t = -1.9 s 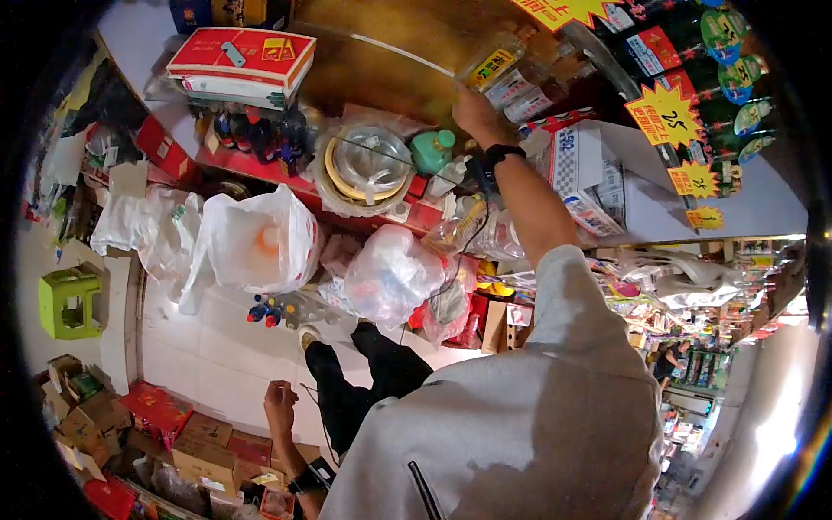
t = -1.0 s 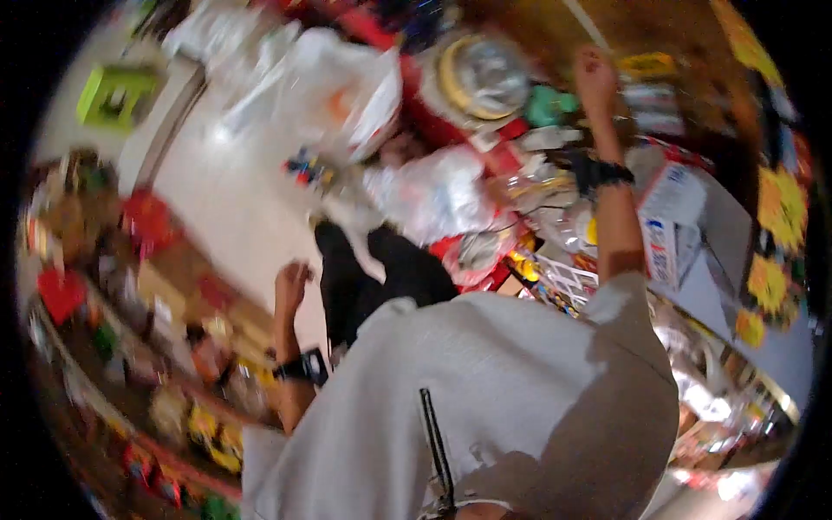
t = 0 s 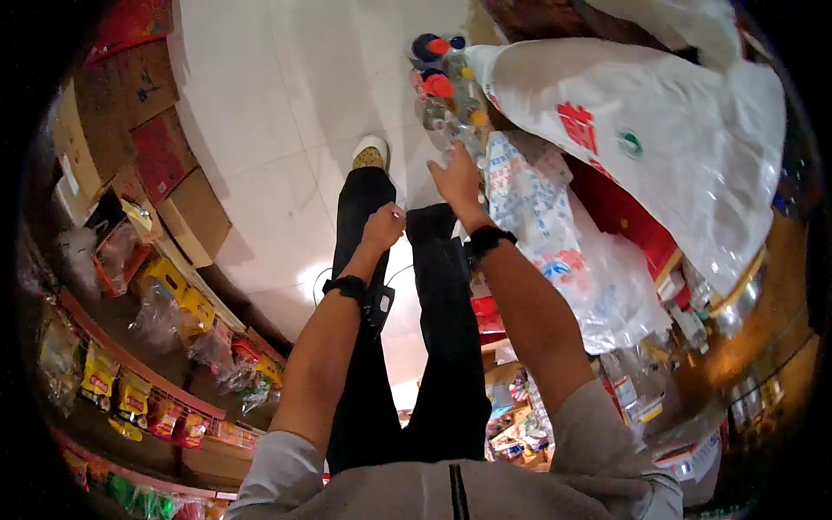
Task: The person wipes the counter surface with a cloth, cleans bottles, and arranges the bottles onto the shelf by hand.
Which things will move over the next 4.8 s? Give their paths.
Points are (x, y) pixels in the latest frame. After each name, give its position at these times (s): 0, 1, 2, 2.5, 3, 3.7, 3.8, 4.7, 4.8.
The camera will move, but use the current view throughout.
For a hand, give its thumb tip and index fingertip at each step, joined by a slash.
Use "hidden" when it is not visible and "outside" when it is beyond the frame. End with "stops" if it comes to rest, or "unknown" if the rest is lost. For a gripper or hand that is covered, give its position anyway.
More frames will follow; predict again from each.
clear glass liquor bottle: (432, 112) (427, 116) (538, 411) (696, 477) (780, 432) (789, 357) (786, 362) (780, 362) (779, 369)
left hand: (408, 216)/(407, 218) (386, 194)/(390, 196) (530, 472)/(572, 458) (672, 517)/(707, 503) unknown
right hand: (433, 162)/(457, 142) (418, 123)/(442, 108) (535, 478)/(573, 433) (699, 465)/(699, 457) (717, 426)/(714, 421) stops

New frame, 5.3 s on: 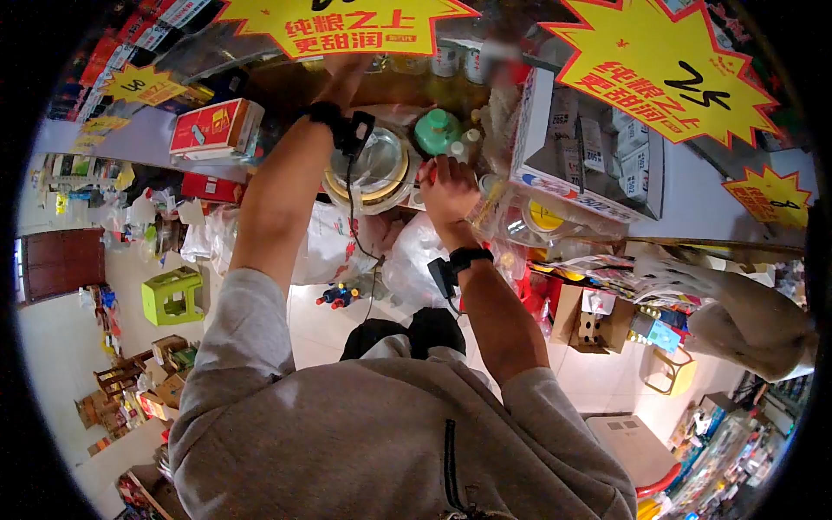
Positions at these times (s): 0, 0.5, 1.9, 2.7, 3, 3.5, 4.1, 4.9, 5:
clear glass liquor bottle: (376, 62) (376, 60) (372, 61) (365, 55) (373, 53) (372, 47) (373, 36) stops
clear bottle with yellow label: (408, 64) (408, 64) (408, 64) (408, 64) (408, 64) (408, 64) (408, 64) (411, 33) (410, 34)
left hand: (374, 40)/(371, 34) (377, 36)/(375, 30) (372, 45)/(374, 33) (379, 51)/(347, 41) (406, 70)/(390, 62) (399, 72)/(397, 73) (398, 83)/(394, 71) (406, 91)/(399, 70) (407, 91)/(398, 67)
right hand: (436, 161)/(442, 169) (435, 161)/(443, 165) (434, 161)/(442, 164) (431, 164)/(442, 168) (432, 164)/(441, 165) (432, 163)/(441, 161) (423, 138)/(438, 135) outside outside

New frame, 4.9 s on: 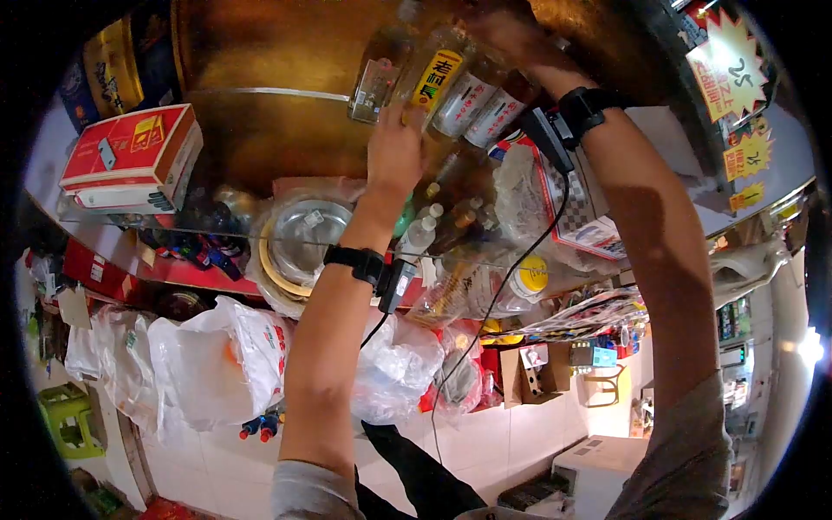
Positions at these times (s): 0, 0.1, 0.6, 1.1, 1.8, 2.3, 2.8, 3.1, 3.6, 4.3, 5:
blue bottle with red cap and neck tag: (268, 426) (268, 426) (268, 426) (268, 426) (268, 426) (268, 426) (268, 426) (268, 426) (268, 426) (270, 440) (301, 485)
left hand: (420, 143)/(423, 115) (421, 143)/(425, 111) (426, 150)/(426, 112) (416, 141)/(403, 120) (414, 144)/(387, 122) (412, 132)/(383, 115) (389, 433)/(395, 429) (350, 475)/(353, 474) (324, 472)/(327, 470) (304, 483)/(306, 481) (315, 483)/(290, 471)
right hand: (462, 30)/(470, 21) (461, 31)/(469, 22) (457, 35)/(463, 26) (444, 33)/(446, 23) (436, 36)/(434, 24) (414, 41)/(411, 25) (392, 394)/(387, 386) (347, 464)/(354, 460) (268, 449)/(263, 437) (272, 437)/(273, 430) (310, 490)/(314, 477)

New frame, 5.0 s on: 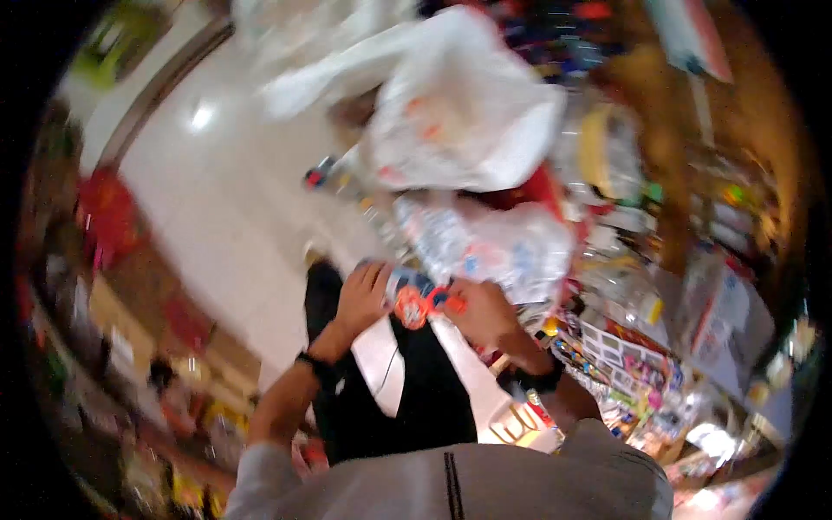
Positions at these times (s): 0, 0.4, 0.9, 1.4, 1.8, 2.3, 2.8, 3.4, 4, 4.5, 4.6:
blue bottle with red cap and neck tag: (408, 291) (634, 264) (766, 188) (762, 150) (748, 134) (746, 135) (743, 129) (739, 138) stops
left hand: (394, 298)/(393, 265) (629, 293)/(648, 242) (747, 229)/(757, 199) (747, 176)/(754, 155) (739, 156)/(744, 134) (737, 156)/(740, 135) (729, 152)/(732, 126) (726, 195)/(730, 193) (334, 306)/(329, 299) (305, 289)/(305, 285) (299, 292)/(300, 287)
right hand: (444, 310)/(458, 298) (682, 348)/(721, 299) (743, 252)/(750, 244) (706, 229)/(714, 224) (707, 228)/(713, 223) (706, 227)/(711, 220) (708, 227)/(715, 222) (704, 222)/(710, 219) (481, 250)/(478, 234) (301, 190)/(309, 179) (308, 185)/(315, 180)

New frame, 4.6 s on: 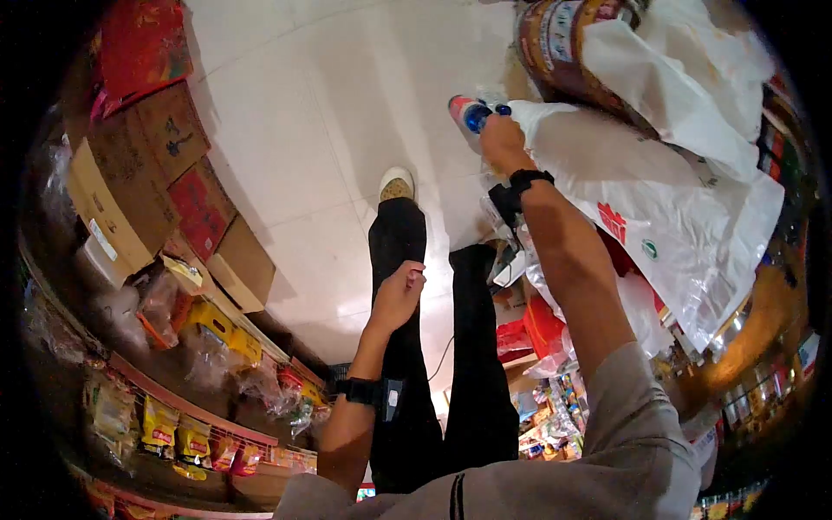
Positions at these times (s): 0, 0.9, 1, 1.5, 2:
blue bottle with red cap: (472, 116) (614, 398) (631, 390) (782, 388) hidden
left hand: (427, 278)/(427, 269) (610, 412)/(649, 398) (654, 442)/(692, 421) (752, 439)/(765, 441) (786, 391)/(801, 373)
right hand: (487, 130)/(495, 126) (668, 489)/(689, 463) (717, 504)/(736, 485) (727, 419)/(725, 413) (729, 418)/(725, 416)

